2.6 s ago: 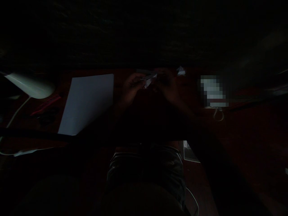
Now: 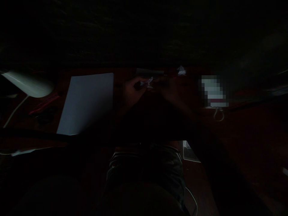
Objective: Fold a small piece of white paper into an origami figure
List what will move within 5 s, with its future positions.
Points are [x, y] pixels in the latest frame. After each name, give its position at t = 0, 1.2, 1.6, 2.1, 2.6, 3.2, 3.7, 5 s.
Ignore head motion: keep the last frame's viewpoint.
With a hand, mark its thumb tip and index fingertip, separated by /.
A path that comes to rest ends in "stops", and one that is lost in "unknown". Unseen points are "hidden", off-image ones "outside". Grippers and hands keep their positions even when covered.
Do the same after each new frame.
small folded white paper figure: [149, 83] [148, 84] [148, 85] [147, 86] [148, 86] [147, 85] [147, 88] [147, 91]
left hand: [148, 85]/[148, 83] [148, 83]/[144, 85] [148, 83]/[144, 84] [147, 82]/[143, 85] [148, 83]/[143, 85] [149, 82]/[144, 85] [149, 85]/[143, 88] [149, 82]/[145, 89]

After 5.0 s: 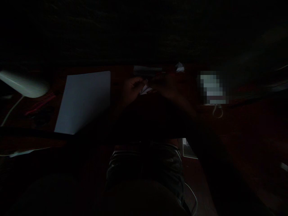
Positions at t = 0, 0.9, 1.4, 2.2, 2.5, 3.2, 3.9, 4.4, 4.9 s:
small folded white paper figure: [145, 89] [148, 83] [149, 81] [150, 81] [150, 81] [146, 84] [143, 80] stops
left hand: [147, 80]/[143, 86] [146, 78]/[143, 83] [148, 83]/[141, 86] [147, 82]/[142, 85] [148, 83]/[144, 85] [147, 79]/[142, 84] [144, 73]/[139, 80] stops
right hand: [143, 83]/[148, 86] [146, 78]/[151, 81] [148, 78]/[152, 80] [147, 74]/[153, 78] [149, 76]/[153, 79] [148, 77]/[151, 79] [145, 79]/[146, 80] [143, 83]/[145, 83] [144, 82]/[147, 82]

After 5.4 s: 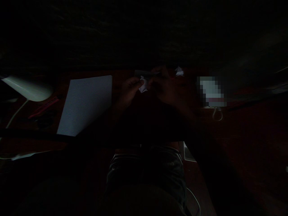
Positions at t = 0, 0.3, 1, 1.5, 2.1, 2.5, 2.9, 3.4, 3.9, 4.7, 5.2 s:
left hand: [146, 79]/[140, 85] [145, 79]/[141, 85] [148, 79]/[145, 85] [149, 79]/[144, 86] [147, 79]/[145, 84] [147, 80]/[145, 84] [147, 80]/[146, 84] [147, 81]/[146, 84] [146, 79]/[146, 82] stops
right hand: [149, 87]/[148, 88] [148, 88]/[147, 89] [145, 85]/[146, 78] [144, 88]/[146, 78] [144, 87]/[146, 78] [144, 87]/[146, 80] [146, 87]/[147, 82] [145, 86]/[145, 80] [146, 86]/[147, 81] [145, 81]/[147, 79] [146, 80]/[146, 79]

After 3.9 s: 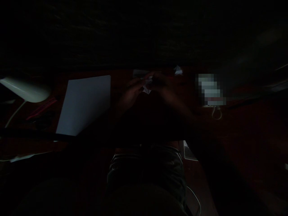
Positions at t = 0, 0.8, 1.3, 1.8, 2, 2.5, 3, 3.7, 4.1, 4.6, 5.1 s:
right hand: [144, 86]/[146, 81] [143, 80]/[145, 79] [144, 80]/[145, 78] [147, 82]/[147, 80] [146, 81]/[147, 80] stops

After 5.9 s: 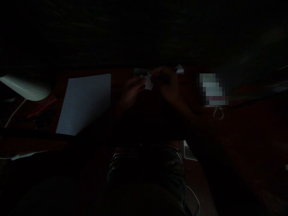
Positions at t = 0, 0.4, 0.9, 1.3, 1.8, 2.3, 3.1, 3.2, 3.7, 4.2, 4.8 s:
left hand: [147, 76]/[143, 82] [146, 76]/[143, 82] [147, 78]/[145, 79] [151, 84]/[147, 81] [151, 84]/[146, 83] [150, 83]/[146, 84] [150, 82]/[146, 83] [149, 83]/[147, 83] [149, 88]/[148, 83] [149, 87]/[148, 86] [147, 86]/[148, 85]
right hand: [149, 76]/[151, 77] [151, 76]/[151, 77] [150, 76]/[152, 77] [151, 77]/[152, 78] [152, 79]/[150, 78] [148, 82]/[149, 78] [146, 81]/[150, 78] [146, 80]/[150, 78] [145, 80]/[150, 79] [144, 79]/[150, 79] [151, 80]/[150, 80]

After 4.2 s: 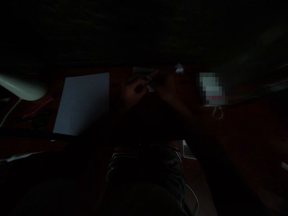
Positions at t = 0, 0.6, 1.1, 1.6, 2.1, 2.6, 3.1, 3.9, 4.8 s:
small folded white paper figure: [150, 85] [151, 86] [150, 87] [151, 87] [150, 86] [150, 83] [149, 79] [146, 82] [145, 84]
left hand: [148, 87]/[147, 85] [146, 85]/[147, 84] [146, 85]/[148, 84] [146, 85]/[147, 85] [146, 85]/[148, 84] [147, 84]/[147, 85] [141, 74]/[141, 81] [144, 76]/[140, 84] [145, 79]/[140, 86]
right hand: [143, 78]/[149, 78] [150, 80]/[149, 79] [148, 79]/[149, 80] [151, 81]/[150, 79] [150, 81]/[149, 79] [147, 81]/[149, 74] [149, 76]/[153, 74] [142, 76]/[149, 83] [143, 77]/[150, 86]

